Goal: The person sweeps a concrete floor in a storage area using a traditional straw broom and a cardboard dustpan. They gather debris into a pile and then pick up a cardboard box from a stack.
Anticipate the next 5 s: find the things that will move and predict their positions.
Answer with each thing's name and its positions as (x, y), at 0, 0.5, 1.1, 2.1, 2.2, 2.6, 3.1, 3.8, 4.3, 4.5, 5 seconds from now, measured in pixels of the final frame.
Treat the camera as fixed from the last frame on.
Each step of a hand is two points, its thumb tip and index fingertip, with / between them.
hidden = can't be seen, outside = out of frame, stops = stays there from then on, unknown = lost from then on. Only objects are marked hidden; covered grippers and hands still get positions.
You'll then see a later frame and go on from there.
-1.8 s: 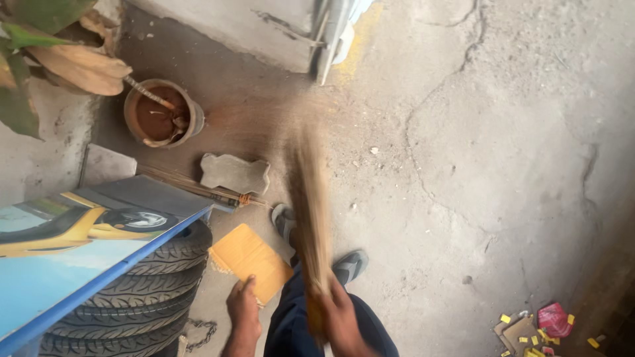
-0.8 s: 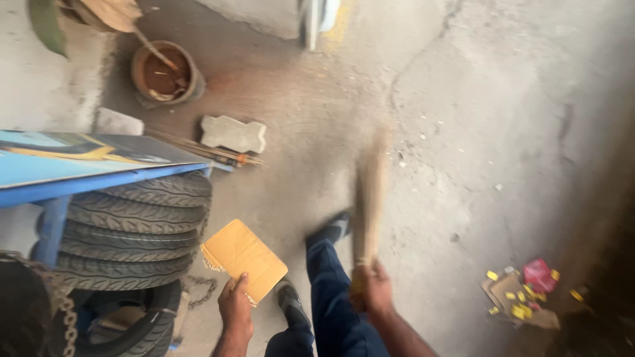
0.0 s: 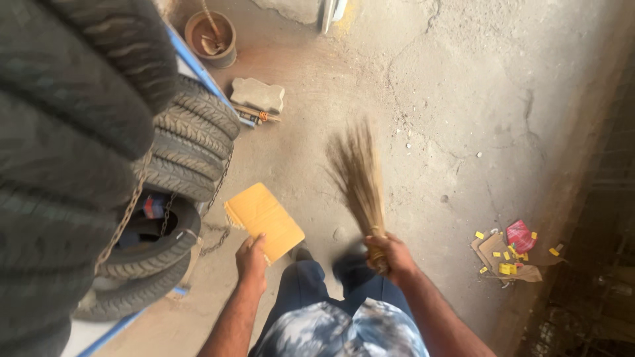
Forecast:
straw hand broom with yellow binding: (364, 200) (389, 262) (375, 339) (254, 277) (251, 271) (264, 254) (247, 242) (282, 218) (262, 224) (273, 214) (298, 224)
torn yellow-brown cardboard piece: (264, 222) (286, 290) outside (245, 344) (251, 337) (266, 304) (273, 298) (271, 293) (272, 276) (276, 277) (278, 279)
left hand: (262, 236)/(266, 235) (286, 306)/(290, 298) outside (238, 356)/(245, 351) (247, 349)/(253, 344) (266, 314)/(272, 314) (276, 308)/(280, 306) (271, 301)/(277, 301) (275, 285)/(281, 289) stops
right hand: (371, 239)/(369, 235) (407, 306)/(400, 297) outside (275, 306)/(277, 302) (276, 295)/(278, 292) (285, 278)/(285, 272) (269, 269)/(270, 264) (285, 245)/(286, 237) (271, 247)/(275, 237) (279, 234)/(282, 228) (299, 242)/(305, 233)

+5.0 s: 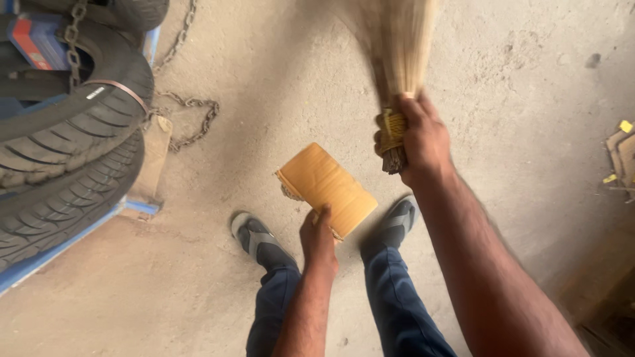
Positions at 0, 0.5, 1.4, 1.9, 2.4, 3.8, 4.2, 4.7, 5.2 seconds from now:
straw hand broom with yellow binding: (397, 55) (409, 41) (318, 146) (511, 143) (477, 86) (595, 228) outside outside outside
torn yellow-brown cardboard piece: (325, 189) (330, 194) (316, 209) (313, 215) (312, 217) (335, 265) (464, 147) (383, 11) outside
left hand: (326, 203)/(328, 200) (329, 210)/(332, 207) (321, 222)/(325, 221) (318, 229)/(325, 230) (319, 229)/(324, 231) (345, 293)/(337, 278) (483, 200)/(458, 186) (400, 37)/(380, 51) outside
right hand: (402, 100)/(405, 85) (412, 76)/(409, 66) (394, 200)/(389, 186) (504, 212)/(486, 215) (481, 149)/(484, 143) (620, 296)/(605, 282) outside outside outside

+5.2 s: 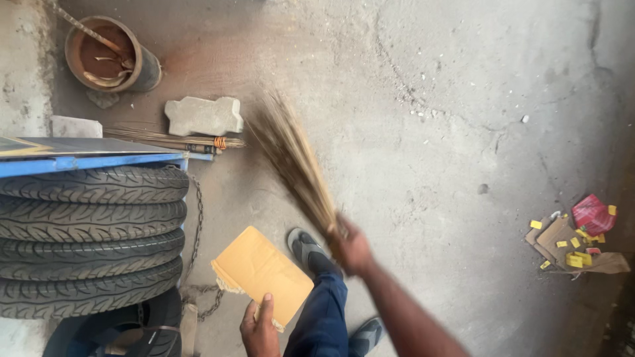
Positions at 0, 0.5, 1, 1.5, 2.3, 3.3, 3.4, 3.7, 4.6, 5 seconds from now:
straw hand broom with yellow binding: (303, 183) (385, 200) (387, 119) (313, 35) outside (445, 65) (433, 56) (374, 43) (504, 190) (374, 66)
torn yellow-brown cardboard piece: (262, 276) (252, 272) (248, 233) (244, 208) (209, 91) (220, 65) (228, 66) (245, 57) (298, 37) (332, 45)
left hand: (267, 298)/(268, 296) (258, 291)/(261, 286) (253, 251)/(257, 248) (251, 226)/(256, 221) (211, 103)/(215, 108) (217, 75)/(220, 83) (225, 76)/(227, 82) (242, 71)/(242, 78) (298, 55)/(295, 60) (330, 62)/(324, 64)
right hand: (337, 230)/(347, 216) (381, 248)/(383, 246) (384, 158)/(384, 165) (336, 70)/(344, 75) outside/(328, 6) (426, 89)/(421, 99) (406, 85)/(404, 97) (392, 96)/(376, 108) (493, 217)/(481, 221) (389, 121)/(393, 126)

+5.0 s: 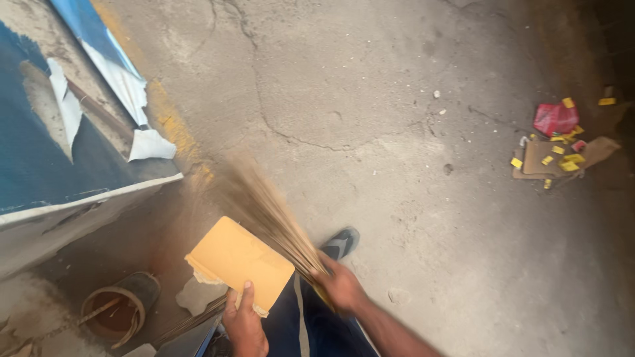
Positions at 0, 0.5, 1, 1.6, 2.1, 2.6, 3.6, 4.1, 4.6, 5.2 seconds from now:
straw hand broom with yellow binding: (280, 228) (462, 198) (247, 140) (331, 104) (375, 53) (260, 6) outside outside outside outside
torn yellow-brown cardboard piece: (239, 264) (210, 264) (204, 172) (195, 121) (167, 118) (188, 81) outside outside outside outside
left hand: (246, 286)/(245, 277) (220, 281)/(222, 273) (212, 190)/(217, 187) (199, 136)/(205, 139) (173, 133)/(179, 136) (195, 92)/(197, 101) outside outside outside outside
right hand: (317, 268)/(326, 251) (464, 227)/(458, 229) (278, 167)/(285, 159) (333, 159)/(339, 160) (384, 82)/(384, 88) (290, 48)/(301, 48) outside outside/(395, 1) outside outside

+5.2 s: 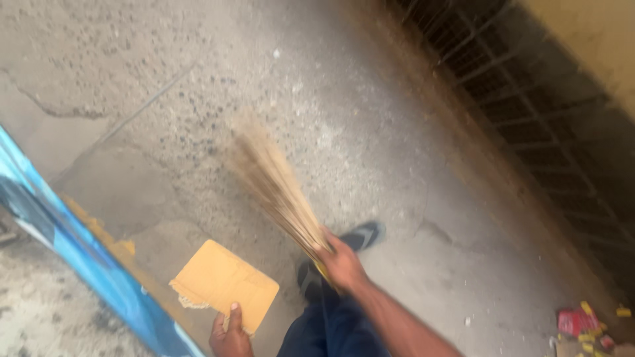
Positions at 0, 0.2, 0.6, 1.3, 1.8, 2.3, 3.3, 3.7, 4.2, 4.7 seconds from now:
straw hand broom with yellow binding: (290, 203) (327, 156) (423, 212) (165, 97) (252, 60) outside outside outside outside outside
torn yellow-brown cardboard piece: (224, 285) (244, 251) (295, 196) (92, 144) (6, 152) outside outside outside outside outside
left hand: (236, 302)/(234, 299) (252, 272)/(250, 272) (300, 212)/(300, 211) (99, 160)/(110, 166) (15, 160)/(25, 166) (2, 53)/(17, 65) outside outside outside outside
right hand: (322, 248)/(331, 232) (354, 197)/(355, 195) (421, 263)/(429, 256) (185, 139)/(191, 112) (244, 76)/(252, 88) (79, 0)/(107, 2) outside outside outside outside

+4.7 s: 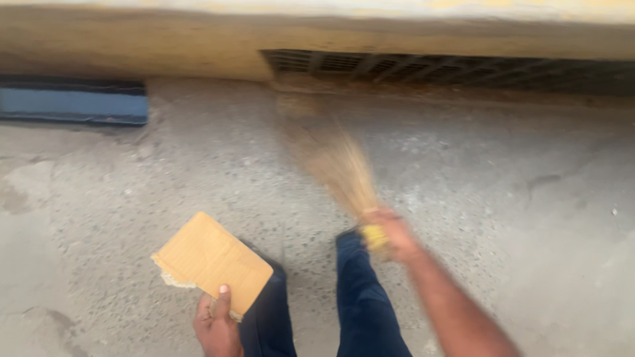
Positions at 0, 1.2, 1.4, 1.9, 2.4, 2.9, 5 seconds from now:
straw hand broom with yellow binding: (344, 183) (561, 209) (423, 237) (502, 242) (394, 307) (593, 270) outside
torn yellow-brown cardboard piece: (212, 263) (325, 251) (321, 268) outside outside (455, 323) outside
left hand: (225, 290)/(224, 279) (338, 274)/(329, 265) (337, 292)/(330, 282) outside outside (471, 345)/(462, 334) outside
right hand: (368, 216)/(366, 218) (568, 226)/(555, 230) (450, 276)/(439, 275) (512, 265)/(505, 262) (435, 331)/(428, 318) (611, 308)/(598, 303) outside/(632, 237)

